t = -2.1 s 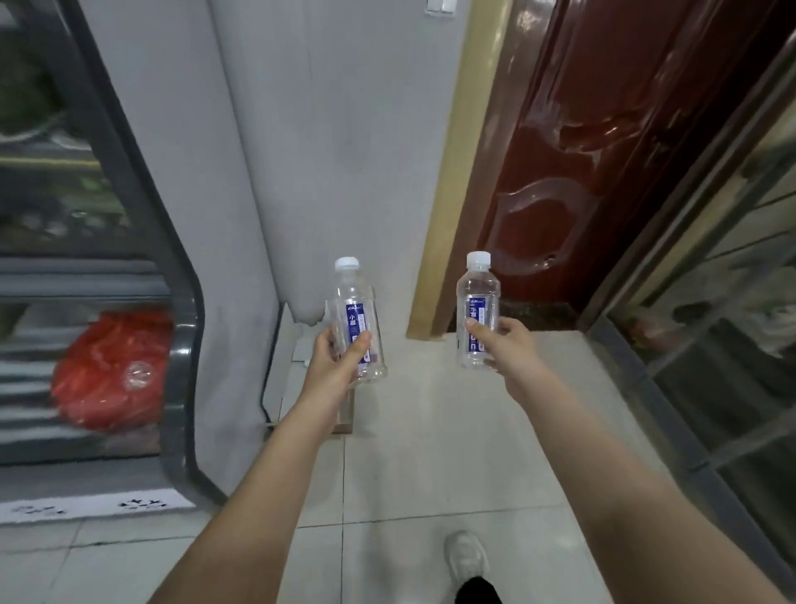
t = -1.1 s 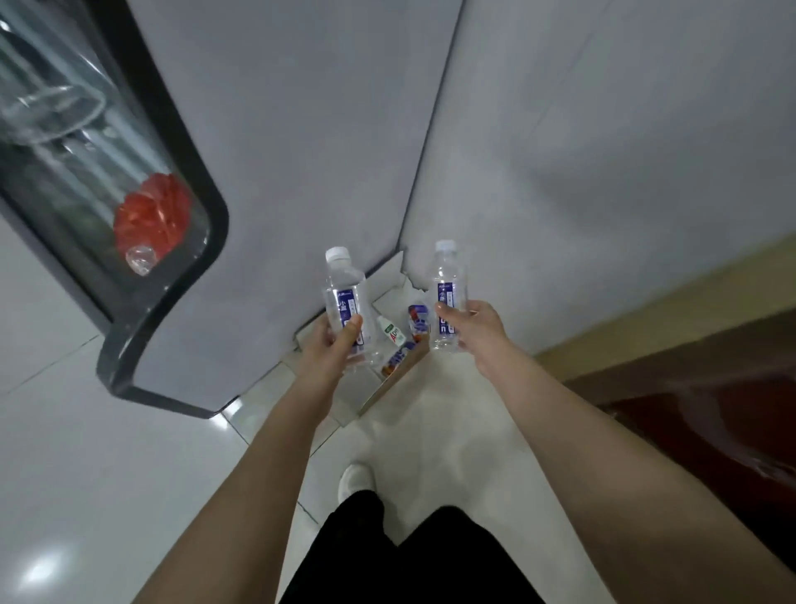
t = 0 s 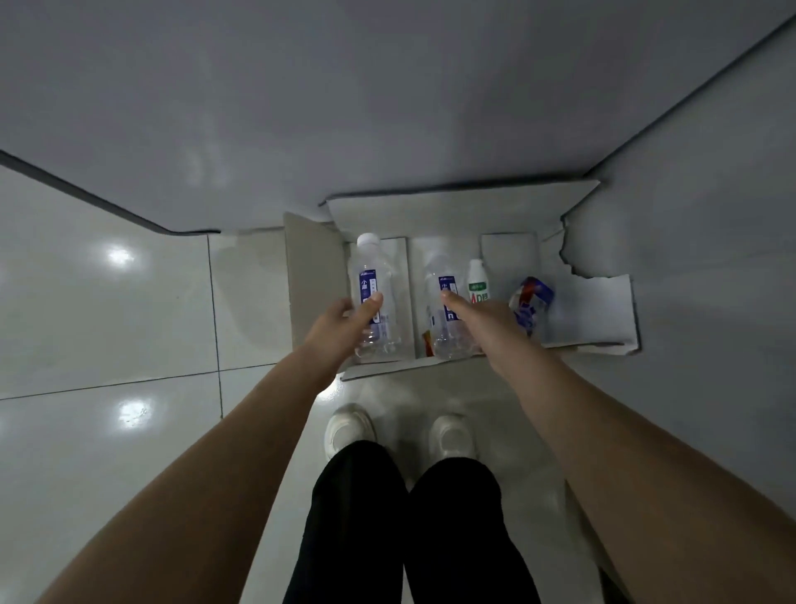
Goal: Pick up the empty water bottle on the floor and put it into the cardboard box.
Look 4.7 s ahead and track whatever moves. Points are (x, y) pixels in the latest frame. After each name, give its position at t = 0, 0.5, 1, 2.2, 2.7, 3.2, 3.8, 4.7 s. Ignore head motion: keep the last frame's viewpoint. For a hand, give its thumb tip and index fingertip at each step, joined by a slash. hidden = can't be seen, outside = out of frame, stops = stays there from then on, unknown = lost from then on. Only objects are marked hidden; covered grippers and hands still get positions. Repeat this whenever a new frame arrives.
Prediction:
clear water bottle with blue label: (372, 296) (389, 290) (386, 287) (375, 297) (375, 297) (375, 297) hidden hidden
clear water bottle with blue label: (445, 303) (438, 296) (429, 289) (425, 312) (425, 312) hidden hidden hidden
left hand: (381, 290)/(369, 306) (396, 292)/(388, 299) (386, 299)/(374, 294) outside unknown
right hand: (443, 287)/(457, 319) (430, 290)/(451, 302) (415, 291)/(435, 294) (240, 212)/(290, 146) unknown

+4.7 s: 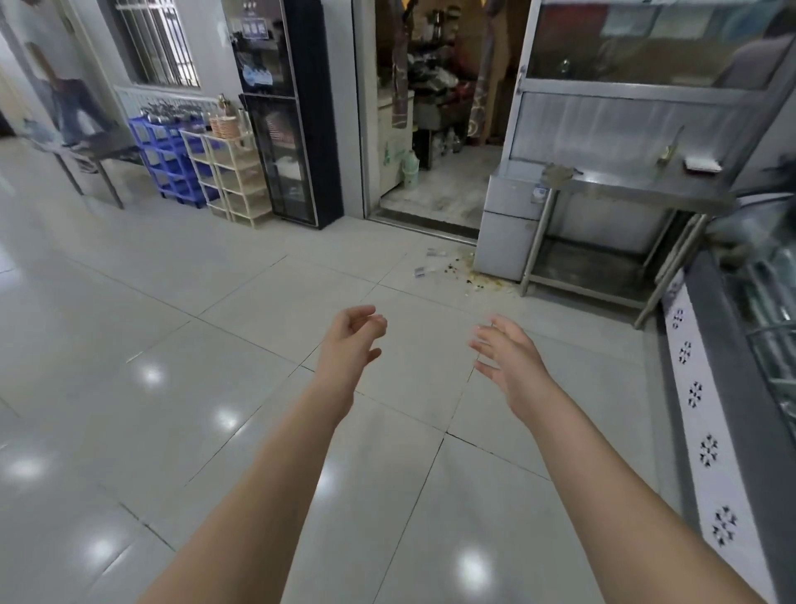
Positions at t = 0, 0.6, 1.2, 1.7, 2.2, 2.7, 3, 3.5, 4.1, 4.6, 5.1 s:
left hand: (382, 318)/(376, 309) (378, 206)/(375, 203) (363, 160)/(363, 158) (380, 145)/(379, 143) (376, 135)/(377, 134) (393, 137)/(394, 138) (407, 144)/(409, 144) (425, 159)/(427, 159) (430, 202)/(431, 202) (429, 241)/(431, 240) (427, 253)/(429, 252)
right hand: (476, 328)/(485, 313) (433, 216)/(440, 214) (401, 171)/(407, 170) (410, 158)/(415, 160) (404, 149)/(409, 153) (405, 152)/(410, 157) (415, 158)/(420, 164) (427, 170)/(430, 177) (427, 214)/(429, 224) (424, 255)/(426, 264) (420, 269)/(423, 276)

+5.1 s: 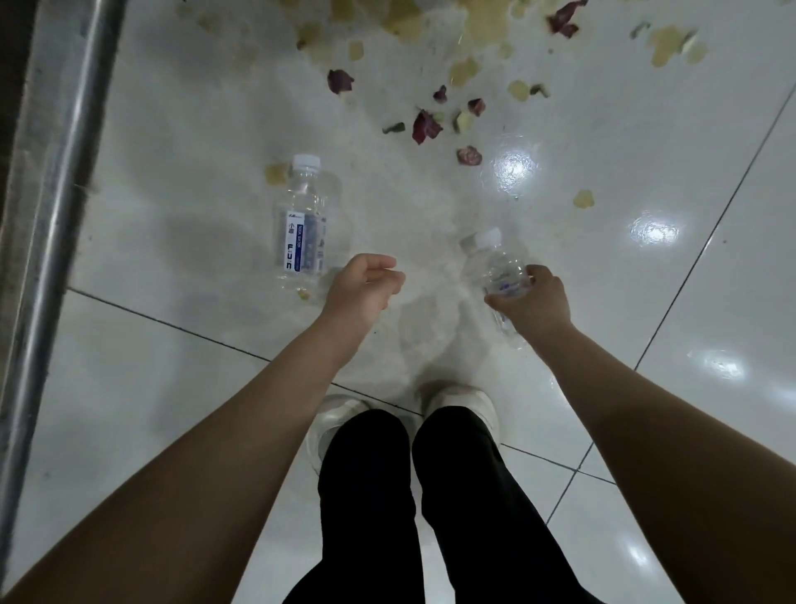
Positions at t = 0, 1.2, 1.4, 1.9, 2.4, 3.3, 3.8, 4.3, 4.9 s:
clear water bottle with blue label: (302, 227) (310, 227) (319, 233) (319, 130) hidden hidden hidden hidden hidden
clear water bottle with blue label: (504, 284) (382, 275) (386, 278) (480, 228) hidden hidden hidden hidden hidden
left hand: (401, 276)/(397, 263) (318, 238)/(287, 234) (332, 241)/(312, 246) (342, 131)/(327, 170) unknown
right hand: (484, 297)/(514, 277) (367, 255)/(377, 271) (370, 256)/(380, 273) (472, 176)/(458, 211) unknown

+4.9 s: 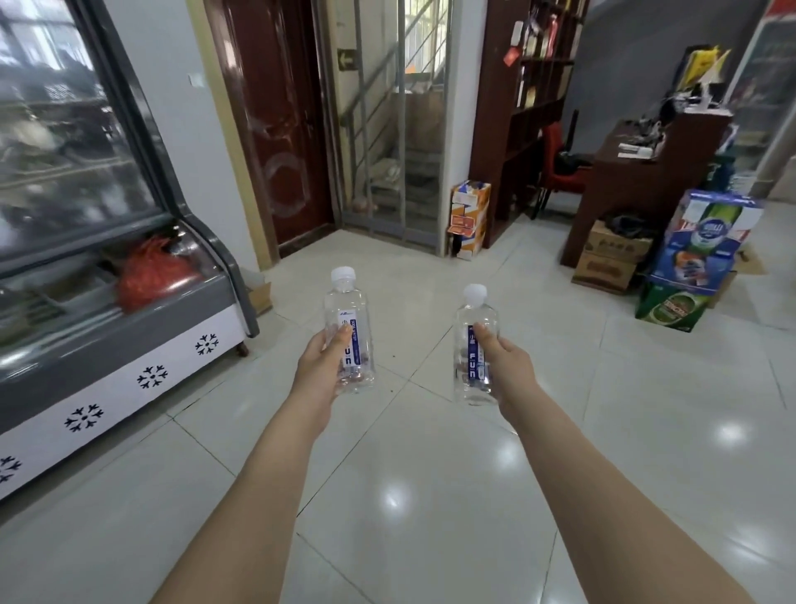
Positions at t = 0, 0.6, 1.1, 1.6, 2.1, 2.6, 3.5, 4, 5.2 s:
clear water bottle with blue label: (350, 331) (374, 249) (362, 204) (357, 181) (318, 170) (290, 164) (234, 191) (224, 224) (248, 302)
clear water bottle with blue label: (475, 346) (443, 246) (412, 200) (389, 180) (349, 164) (311, 157) (239, 184) (221, 214) (229, 276)
left hand: (348, 327)/(349, 328) (374, 244)/(373, 249) (362, 198)/(360, 204) (358, 176)/(355, 181) (318, 165)/(316, 171) (290, 160)/(288, 166) (233, 187)/(233, 194) (223, 220)/(224, 228) (247, 300)/(250, 305)
right hand: (474, 326)/(467, 342) (440, 234)/(436, 245) (410, 189)/(408, 198) (387, 171)/(384, 181) (345, 157)/(345, 165) (307, 151)/(307, 157) (233, 181)/(234, 187) (213, 208)/(219, 221) (224, 275)/(231, 281)

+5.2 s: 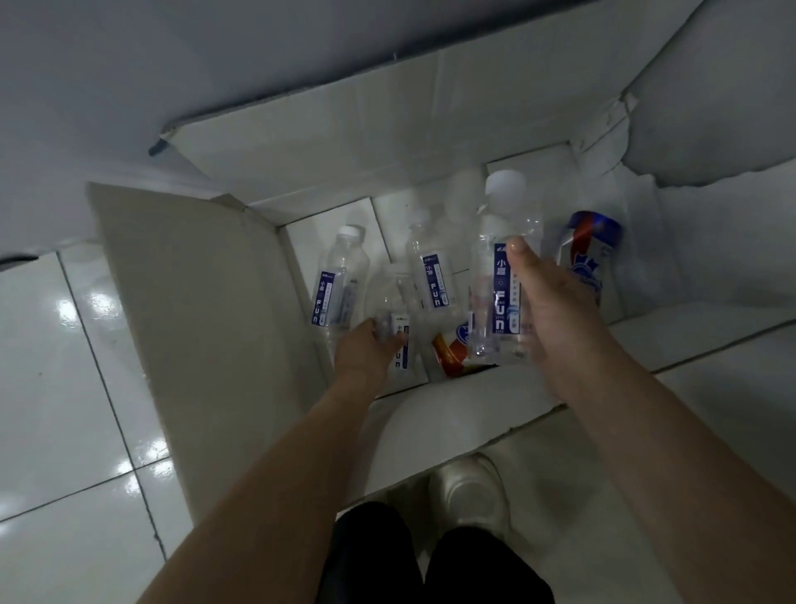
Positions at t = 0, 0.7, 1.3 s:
clear water bottle with blue label: (504, 274) (475, 237) (455, 262)
left hand: (403, 328)/(384, 330) (370, 304)/(365, 297) (377, 302)/(377, 300)
right hand: (503, 235)/(477, 281) (464, 202)/(480, 235) (447, 245)/(465, 262)

